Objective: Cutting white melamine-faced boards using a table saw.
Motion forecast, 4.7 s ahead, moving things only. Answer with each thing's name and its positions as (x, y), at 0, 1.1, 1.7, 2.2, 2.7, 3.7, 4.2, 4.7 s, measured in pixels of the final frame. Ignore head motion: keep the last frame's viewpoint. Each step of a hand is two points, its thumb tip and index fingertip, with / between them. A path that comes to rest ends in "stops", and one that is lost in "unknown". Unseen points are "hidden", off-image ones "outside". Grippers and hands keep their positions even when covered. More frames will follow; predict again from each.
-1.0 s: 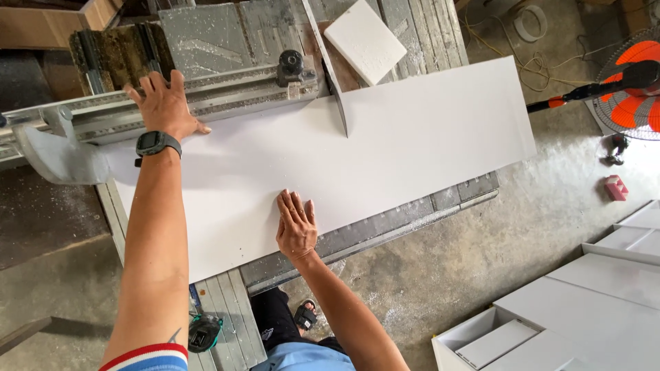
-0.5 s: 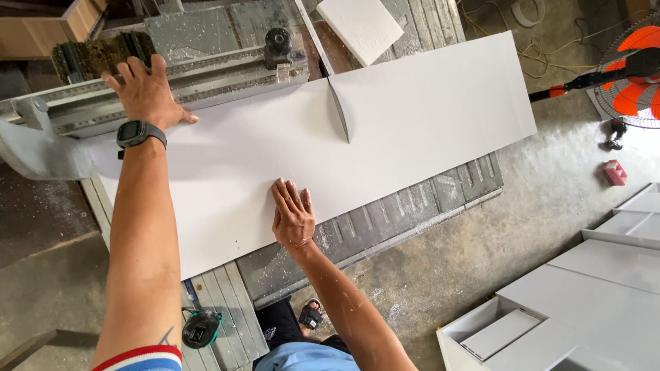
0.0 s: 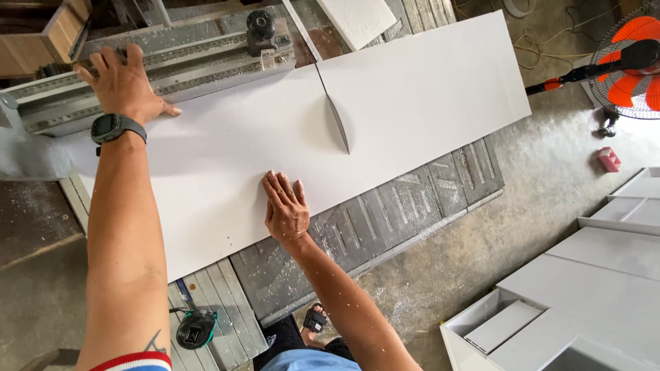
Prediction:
white melamine board: (284, 146) (208, 149) (199, 141) (197, 136) (215, 89) (264, 198) (428, 323) (445, 369)
sliding saw carriage with aluminum fence: (150, 76) (139, 42) (144, 31) outside stops
left hand: (179, 110)/(134, 48) (163, 90)/(119, 30) (151, 82)/(104, 16) (147, 84)/(108, 30) (158, 157)/(119, 134) (194, 312)/(184, 286) (294, 327)/(300, 324) (360, 353)/(353, 352)
right hand: (271, 194)/(265, 176) (264, 171)/(257, 153) (260, 163)/(253, 146) (260, 158)/(254, 138) (268, 147)/(270, 148) (310, 313)/(307, 283) outside outside

